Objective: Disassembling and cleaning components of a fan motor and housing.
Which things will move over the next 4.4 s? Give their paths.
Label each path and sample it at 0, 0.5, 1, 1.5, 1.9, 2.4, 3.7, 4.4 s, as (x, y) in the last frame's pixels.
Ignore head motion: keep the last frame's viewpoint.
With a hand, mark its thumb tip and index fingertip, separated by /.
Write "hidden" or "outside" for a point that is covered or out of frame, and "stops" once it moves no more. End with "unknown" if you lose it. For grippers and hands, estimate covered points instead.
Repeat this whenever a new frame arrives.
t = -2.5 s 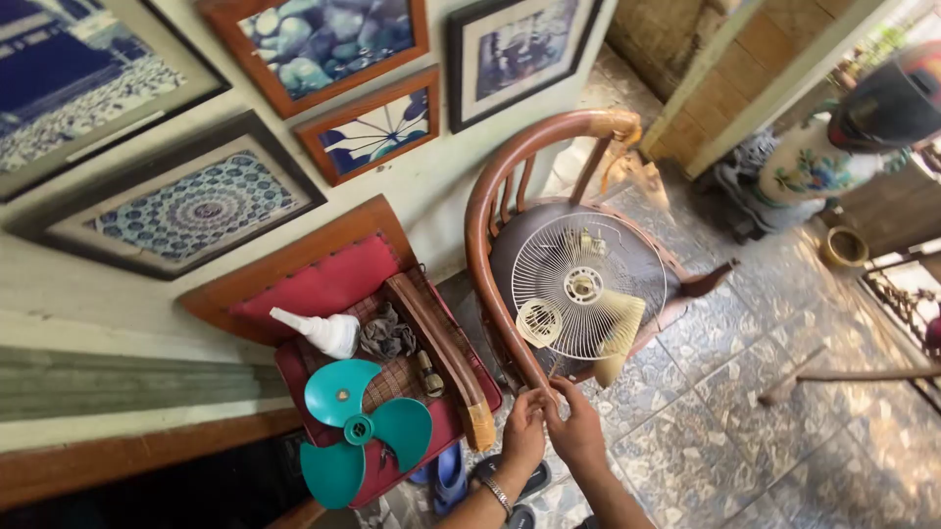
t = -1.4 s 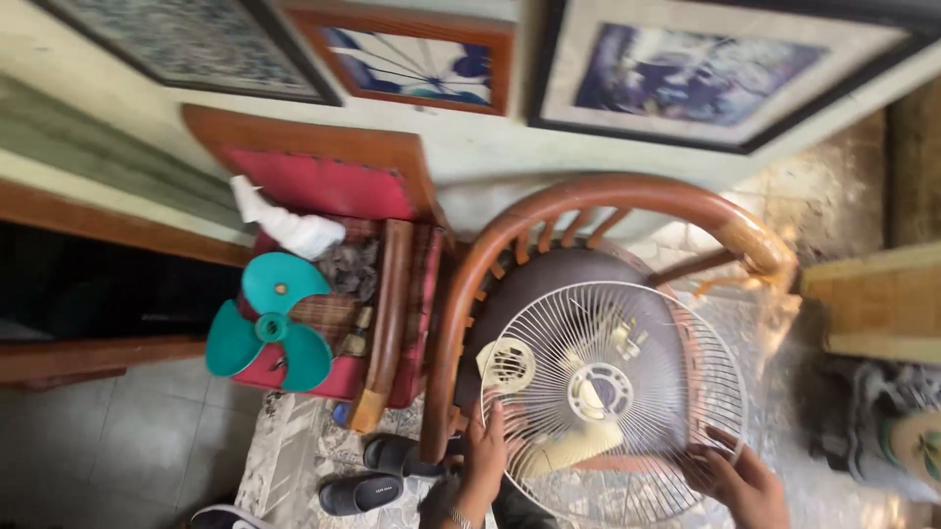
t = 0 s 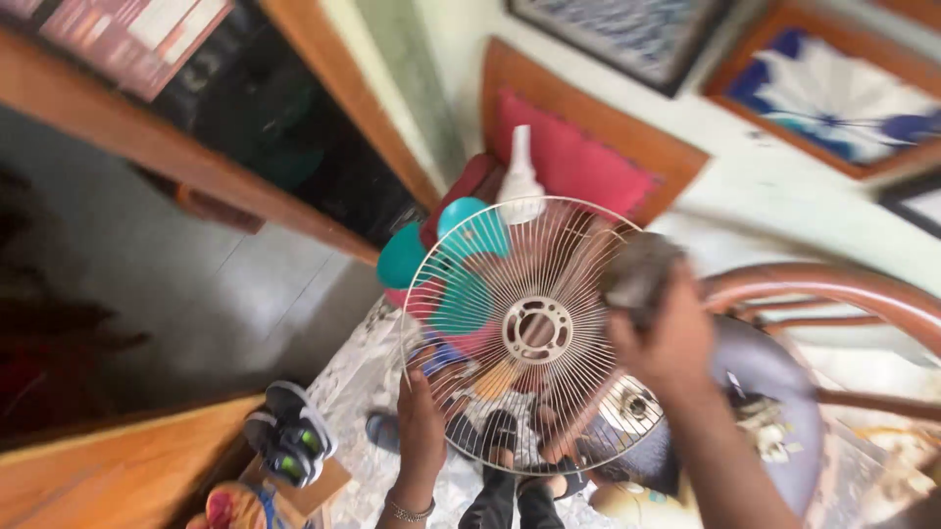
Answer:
white wire fan grille: (537, 329) (716, 490) outside outside outside outside outside outside
dark grey cloth: (640, 276) (742, 360) (847, 488) outside outside hidden outside outside
left hand: (412, 371)/(431, 352) (523, 417)/(539, 399) (558, 472)/(565, 451) outside/(658, 513) outside/(685, 497) outside (570, 501)/(598, 508) (629, 478)/(675, 493)
right hand: (621, 307)/(654, 260) (693, 353)/(758, 328) (783, 477)/(802, 464) outside outside outside outside outside

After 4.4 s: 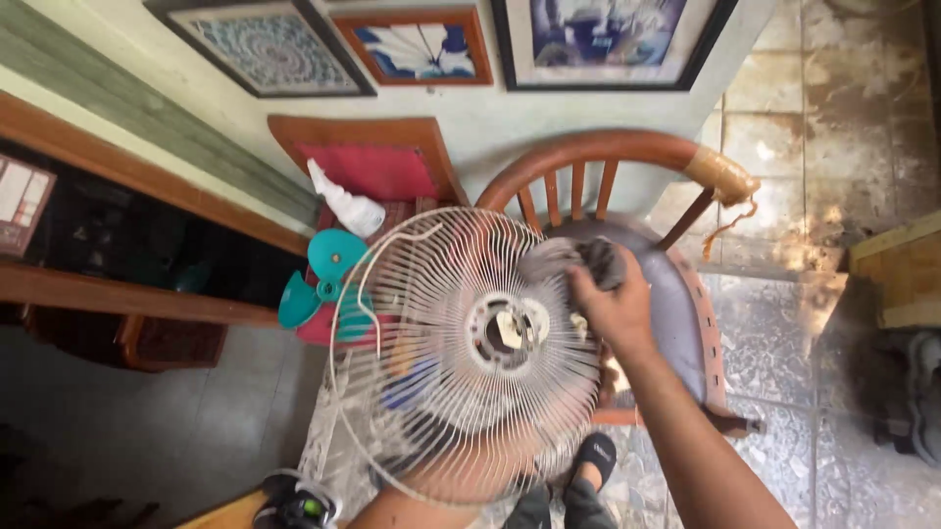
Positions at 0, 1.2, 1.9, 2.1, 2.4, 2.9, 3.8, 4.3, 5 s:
white wire fan grille: (488, 341) (598, 277) (513, 280) (439, 297) (364, 303) (365, 289) stops
dark grey cloth: (579, 263) (571, 270) (607, 367) (562, 351) (438, 299) (411, 287) (397, 269) (597, 332) (615, 278)
left hand: (426, 331)/(465, 328) (494, 293)/(488, 299) (424, 296)/(434, 299) (340, 324)/(352, 335) (292, 350)/(305, 354) (305, 326)/(320, 333) (325, 328)/(316, 341) (546, 377)/(530, 360) (594, 296)/(571, 300)
right hand: (570, 274)/(588, 254) (568, 288)/(582, 249) (607, 375)/(599, 343) (580, 319)/(559, 311) (426, 294)/(447, 269) (392, 280)/(419, 262) (393, 279)/(405, 263) (593, 343)/(602, 321) (612, 288)/(625, 270)

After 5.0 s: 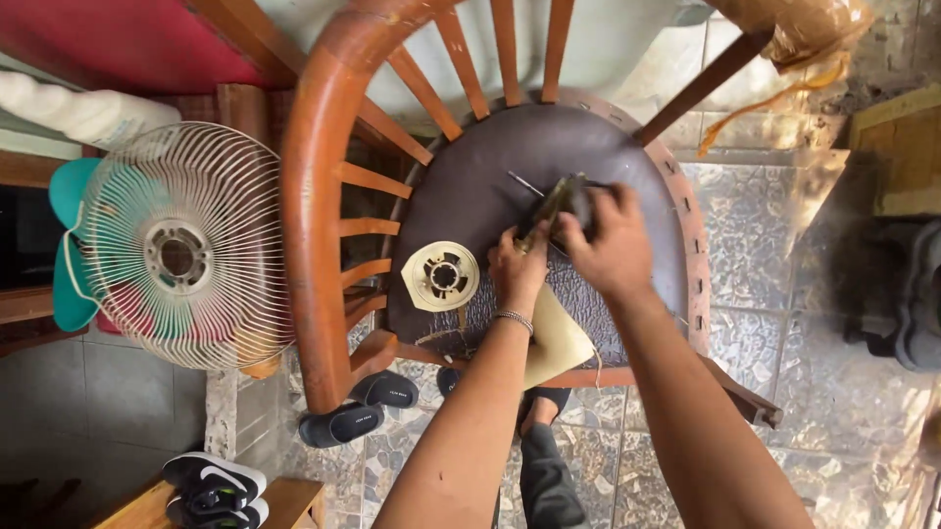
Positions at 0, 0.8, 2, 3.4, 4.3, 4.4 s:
dark grey cloth: (578, 206) (597, 253) (712, 264) hidden hidden hidden
fan motor on cream stand: (541, 294) (531, 280) (577, 331) outside outside outside
left hand: (545, 227)/(513, 229) (549, 202)/(526, 212) (585, 267)/(564, 239) (531, 414)/(585, 284) (321, 464)/(521, 361) (274, 501)/(533, 370)
right hand: (573, 223)/(593, 191) (585, 267)/(596, 245) (710, 275)/(735, 241) unknown

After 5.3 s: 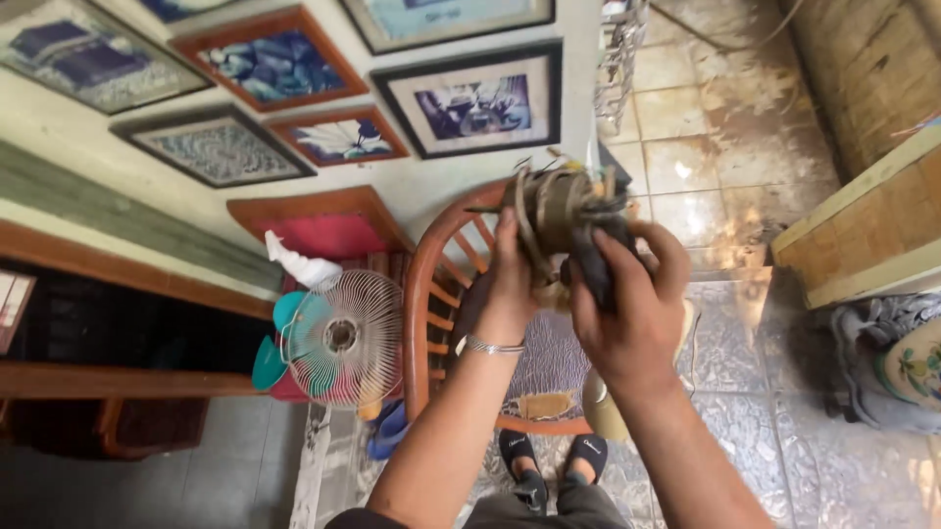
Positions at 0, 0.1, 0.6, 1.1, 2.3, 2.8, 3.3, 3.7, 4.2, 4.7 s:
dark grey cloth: (597, 256) (554, 265) (598, 267) (678, 306) (586, 247) (624, 218) (693, 92) (724, 118) (647, 78) (613, 136)
fan motor on cream stand: (559, 279) (572, 258) (544, 281) (542, 294) (552, 307) (553, 269) (580, 139) (559, 161) (529, 146) (517, 194)
left hand: (501, 212)/(543, 195) (506, 208)/(546, 190) (475, 206)/(512, 189) (469, 215)/(510, 214) (507, 190)/(552, 176) (510, 103)/(581, 110) (535, 113)/(553, 65) (555, 121)/(602, 30) (464, 151)/outside (425, 176)/(549, 101)
right hand: (575, 283)/(597, 246) (548, 290)/(561, 250) (596, 318)/(593, 291) (666, 300)/(674, 279) (567, 284)/(564, 151) (575, 241)/(588, 115) (597, 83)/outside (680, 90)/outside (605, 51)/outside (540, 124)/outside

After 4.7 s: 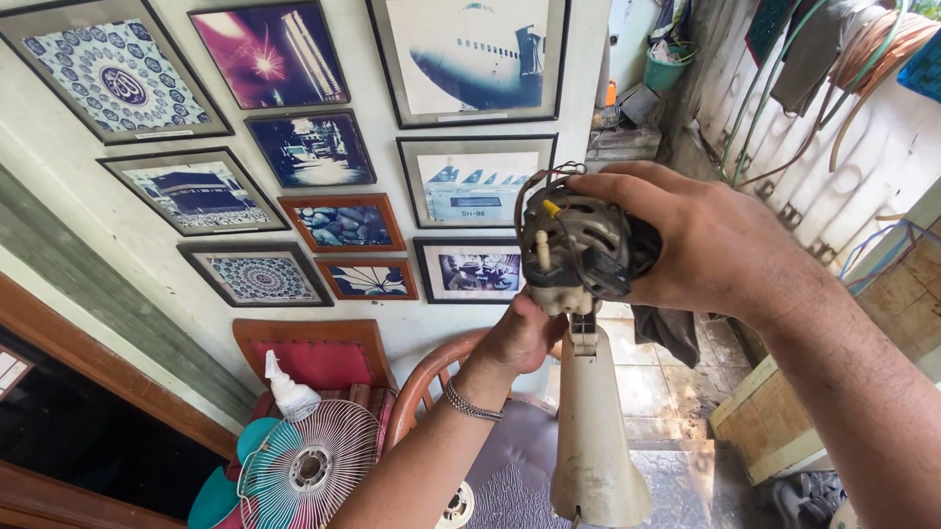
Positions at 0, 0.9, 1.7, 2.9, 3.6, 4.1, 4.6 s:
dark grey cloth: (657, 294) (627, 302) (587, 342) (580, 349) (547, 334) (552, 363) (589, 393)
fan motor on cream stand: (582, 326) (575, 340) (570, 385) (547, 394) (549, 422) (541, 436) (539, 440)
left hand: (516, 310)/(587, 274) (508, 241)/(583, 244) (496, 284)/(566, 283) (476, 299)/(547, 294) (475, 328)/(543, 321) (484, 331)/(546, 333) (479, 345)/(551, 355)
right hand: (608, 284)/(575, 179) (596, 306)/(586, 207) (591, 339)/(595, 307) (578, 354)/(577, 330) (562, 347)/(550, 312) (555, 399)/(542, 357) (581, 396)/(572, 360)

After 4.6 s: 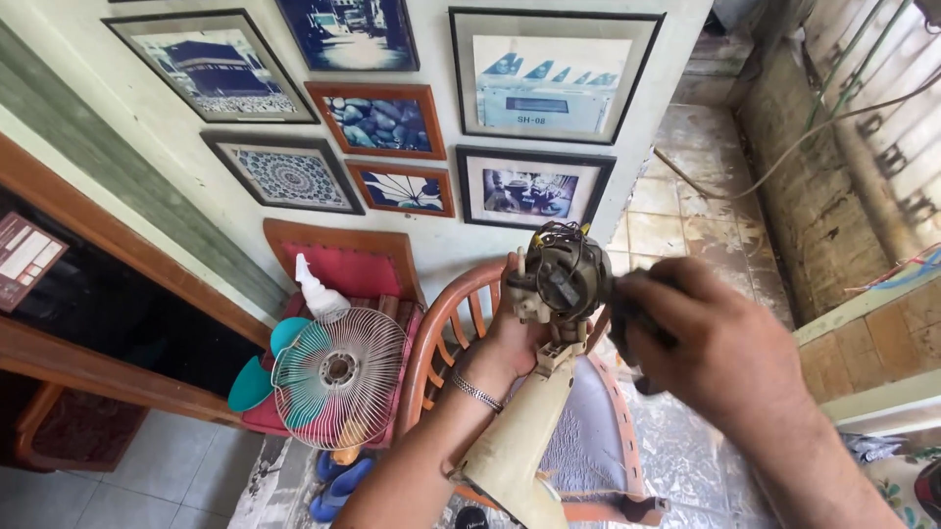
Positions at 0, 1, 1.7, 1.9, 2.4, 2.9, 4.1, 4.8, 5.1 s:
dark grey cloth: (628, 323) (578, 301) (596, 272) (598, 323) (593, 287) (599, 285) (555, 379) (629, 441) (617, 430)
fan motor on cream stand: (556, 359) (546, 379) (543, 377) (532, 372) (551, 311) (579, 302) (556, 313) (530, 304) (533, 301)
left hand: (505, 255)/(583, 276) (513, 280)/(576, 298) (485, 281)/(574, 305) (471, 275)/(553, 286) (480, 235)/(543, 221) (509, 228)/(570, 219) (481, 239)/(559, 236) (454, 227)/(531, 231) (446, 232)/(521, 228)
right hand: (617, 326)/(614, 285) (588, 343)/(574, 301) (608, 289)/(597, 258) (589, 344)/(575, 319) (593, 300)/(590, 260) (602, 308)/(605, 277) (566, 377)/(554, 347) (618, 460)/(598, 423) (572, 483)/(556, 438)

